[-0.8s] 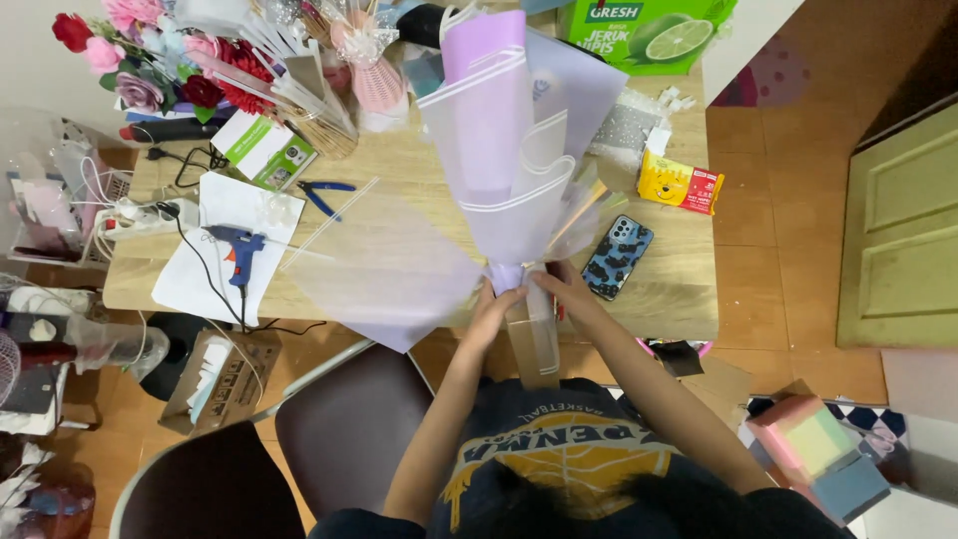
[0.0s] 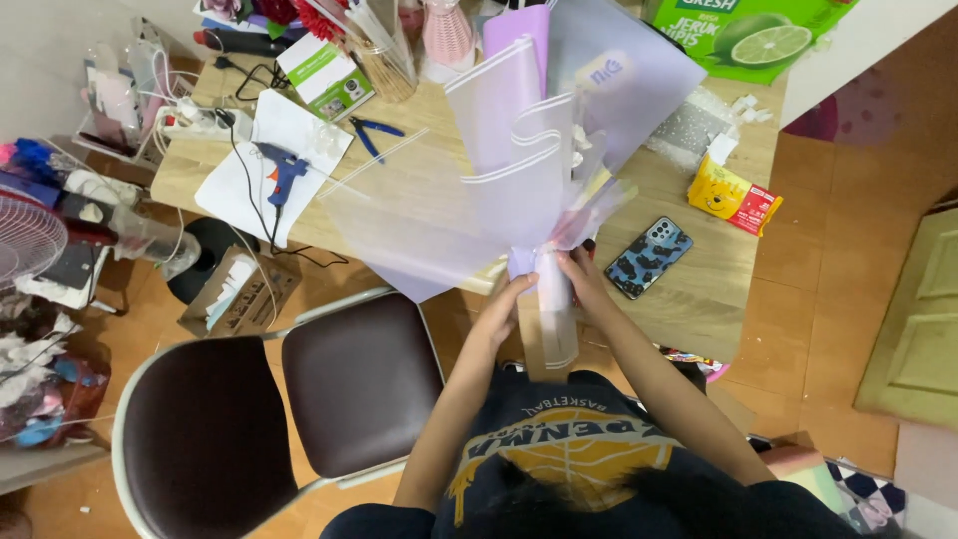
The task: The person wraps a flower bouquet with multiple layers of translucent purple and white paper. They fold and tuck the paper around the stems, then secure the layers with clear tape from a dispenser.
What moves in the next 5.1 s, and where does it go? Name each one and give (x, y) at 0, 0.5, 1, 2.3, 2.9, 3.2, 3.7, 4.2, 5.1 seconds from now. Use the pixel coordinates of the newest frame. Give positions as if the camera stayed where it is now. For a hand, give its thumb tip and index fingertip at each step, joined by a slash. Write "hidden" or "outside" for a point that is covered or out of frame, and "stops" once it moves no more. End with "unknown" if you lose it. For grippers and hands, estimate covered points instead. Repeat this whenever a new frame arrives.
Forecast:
purple wrapped flower bouquet: (527, 192) (517, 190) (506, 197) (465, 138) (473, 138) stops
translucent white wrapping sheet: (410, 219) (410, 219) (410, 219) (361, 211) (303, 198) (367, 232) (404, 218) (438, 245) (404, 230)
left hand: (540, 265)/(523, 251) (508, 268)/(484, 253) (477, 260)/(479, 258) (363, 272)/(359, 267) (332, 244)/(328, 245) (407, 268)/(402, 260) (419, 298)/(414, 280) (387, 307)/(381, 318) (452, 264)/(454, 244)
right hand: (555, 249)/(566, 235) (520, 272)/(562, 227) (521, 251)/(547, 239) (476, 164)/(499, 179) (431, 307)/(448, 229) (477, 261)/(478, 238) (521, 254)/(518, 235) (529, 268)/(529, 248) (472, 265)/(484, 229)

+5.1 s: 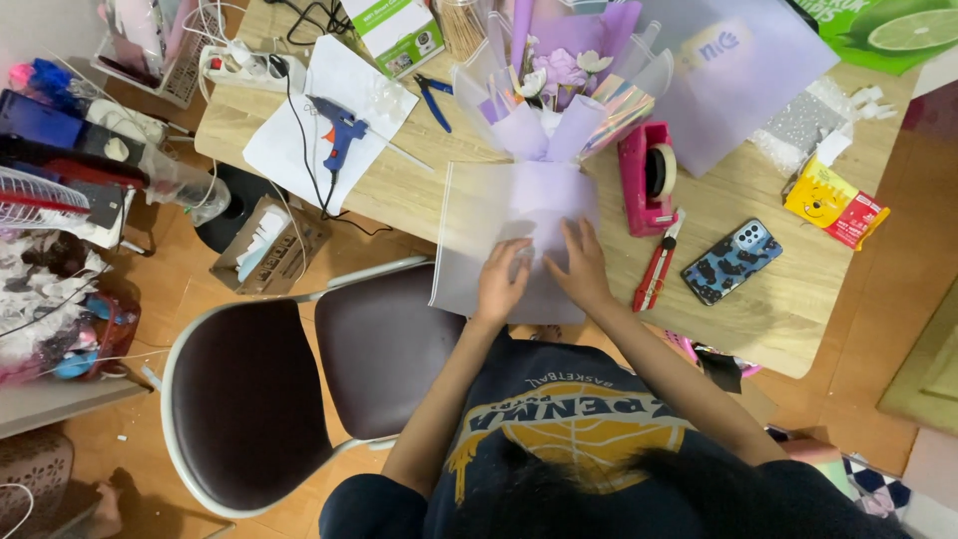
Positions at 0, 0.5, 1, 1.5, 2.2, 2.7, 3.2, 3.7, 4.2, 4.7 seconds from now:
purple wrapped flower bouquet: (554, 117) (554, 117) (554, 117) (554, 117) (554, 117) (559, 114) (564, 100) (564, 108) (566, 113) (562, 129)
translucent white wrapping sheet: (512, 240) (516, 240) (528, 241) (531, 235) (536, 239) (541, 238) (549, 235) (564, 249) (563, 262) (572, 273)
left hand: (527, 259)/(532, 238) (555, 257)/(558, 217) (549, 241)/(542, 200) (552, 237)/(549, 196) (545, 204)/(525, 177) (551, 176)/(523, 177) (563, 154)/(538, 165) (566, 180)/(550, 185) (557, 192)/(545, 198) (563, 201)/(549, 200)
right hand: (545, 260)/(562, 221) (583, 216)/(607, 204) (602, 200)/(607, 202) (596, 205)/(615, 182) (556, 209)/(581, 180) (549, 179)/(579, 185) (551, 171)/(575, 178) (565, 181)/(579, 180) (565, 192)/(579, 188) (570, 202)/(575, 198)

